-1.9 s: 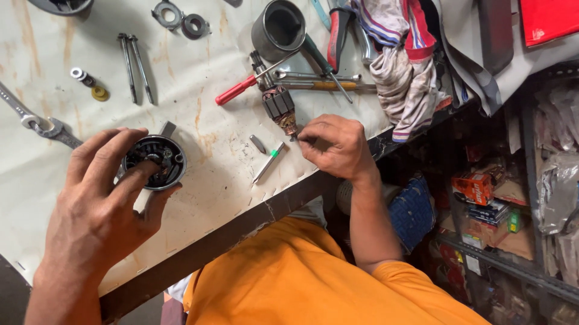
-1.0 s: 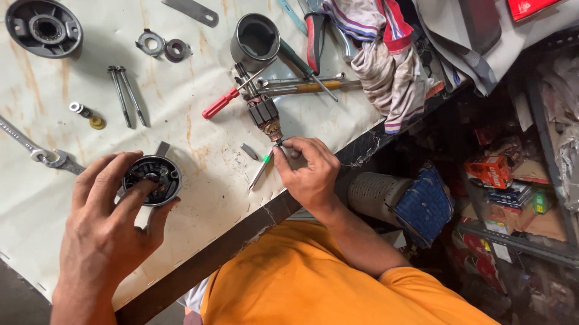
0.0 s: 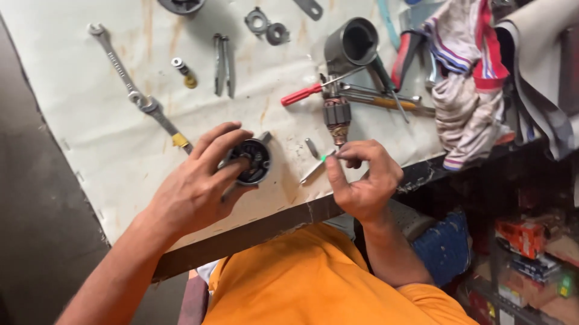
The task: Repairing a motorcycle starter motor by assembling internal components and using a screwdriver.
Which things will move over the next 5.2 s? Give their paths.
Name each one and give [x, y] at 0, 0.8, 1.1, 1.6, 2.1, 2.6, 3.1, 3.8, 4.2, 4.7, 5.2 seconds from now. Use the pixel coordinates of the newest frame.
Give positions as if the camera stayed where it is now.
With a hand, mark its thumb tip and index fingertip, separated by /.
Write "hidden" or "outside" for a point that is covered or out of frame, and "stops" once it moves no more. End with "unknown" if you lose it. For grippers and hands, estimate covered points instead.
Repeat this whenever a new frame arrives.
red-handled screwdriver: [317, 88] [317, 88] [317, 88] [317, 88] [317, 88] [306, 96] [336, 182] [308, 189] [264, 173] [262, 165] [273, 166]
round motor end cap with brush holder: [249, 162] [254, 164] [255, 166] [254, 170] [254, 168] [253, 169] [253, 170] [257, 170] [253, 172] stops
left hand: [249, 189]/[244, 167] [249, 187]/[248, 167] [244, 188]/[247, 170] [240, 190]/[242, 178] [248, 185]/[246, 175] [250, 190]/[245, 178] [247, 186]/[248, 174] [245, 189]/[254, 172] [248, 189]/[251, 173] [243, 193]/[248, 177] [241, 196]/[252, 181]
right hand: [333, 150]/[351, 151] [265, 168]/[264, 157] [266, 173]/[264, 163] [262, 184]/[258, 171] [292, 163]/[294, 153] [309, 109]/[308, 87] [331, 187]/[339, 177] [297, 193]/[314, 183] [258, 172]/[264, 168] [256, 168]/[265, 165] [257, 165]/[263, 167]

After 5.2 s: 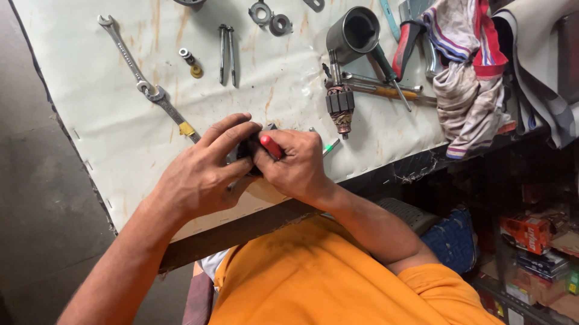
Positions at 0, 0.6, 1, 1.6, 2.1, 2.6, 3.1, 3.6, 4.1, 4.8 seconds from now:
red-handled screwdriver: [271, 147] [289, 136] [327, 153] [312, 162] [308, 168] [308, 173] [319, 166] [334, 156] [330, 154] [279, 153]
left hand: [241, 177]/[250, 161] [247, 173]/[252, 157] [251, 171]/[256, 152] [250, 170]/[254, 151] [247, 168]/[254, 149] [247, 167]/[253, 149] [245, 163]/[258, 151] [243, 167]/[249, 153] [250, 165]/[249, 151] [247, 163]/[252, 156]
right hand: [255, 145]/[262, 147] [271, 135]/[268, 139] [309, 162]/[313, 145] [296, 169]/[295, 155] [291, 170]/[290, 158] [287, 172]/[289, 161] [303, 164]/[304, 159] [315, 158]/[320, 151] [309, 155]/[315, 145] [265, 151]/[272, 147]

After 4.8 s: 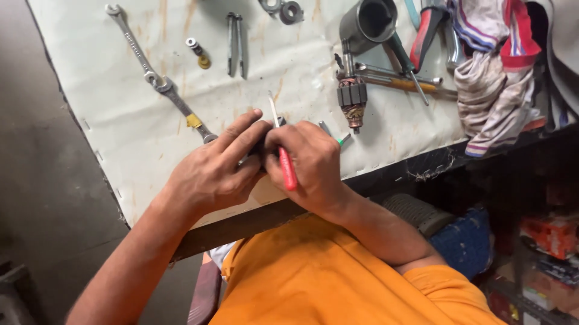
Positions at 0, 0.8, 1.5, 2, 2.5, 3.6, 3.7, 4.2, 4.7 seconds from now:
red-handled screwdriver: [282, 151] [304, 153] [307, 162] [291, 158] [293, 158] [297, 167] [284, 167] [270, 153] [274, 163]
left hand: [250, 159]/[255, 152] [255, 164]/[257, 143] [255, 165]/[257, 146] [246, 167]/[257, 146] [247, 169]/[258, 146] [257, 167]/[262, 146] [250, 168]/[259, 152] [257, 176]/[259, 156] [257, 173]/[261, 155]
right hand: [269, 148]/[274, 145] [275, 148]/[290, 149] [288, 158]/[286, 146] [272, 159]/[279, 151] [272, 157]/[284, 151] [279, 177]/[272, 149] [276, 166]/[271, 147] [273, 141]/[274, 133] [273, 163]/[285, 137]

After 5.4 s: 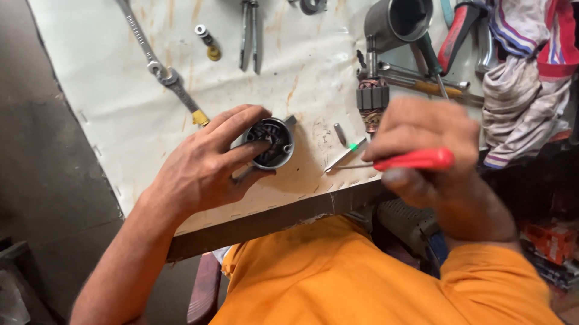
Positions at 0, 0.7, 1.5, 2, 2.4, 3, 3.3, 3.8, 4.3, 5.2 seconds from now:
red-handled screwdriver: [389, 163] [330, 168] [358, 147] [294, 158] [293, 155] [289, 156] [290, 154] [280, 169] [293, 160] [311, 168]
round motor end cap with brush holder: [269, 144] [271, 143] [275, 145] [270, 151] [274, 151] [267, 153] [269, 153] [267, 155] [270, 156] [273, 156]
left hand: [266, 171]/[268, 149] [266, 166]/[270, 147] [270, 167]/[268, 148] [260, 171]/[263, 154] [260, 175]/[263, 154] [258, 173]/[256, 157] [258, 176]/[258, 157] [263, 178]/[259, 159] [262, 180]/[264, 158] [258, 174]/[266, 154]
right hand: [382, 168]/[365, 148] [316, 170]/[314, 154] [334, 142]/[328, 133] [286, 140]/[300, 133] [287, 138]/[287, 131] [289, 142]/[276, 135] [289, 143]/[273, 140] [277, 164]/[286, 145] [287, 160]/[281, 148] [292, 164]/[283, 145]

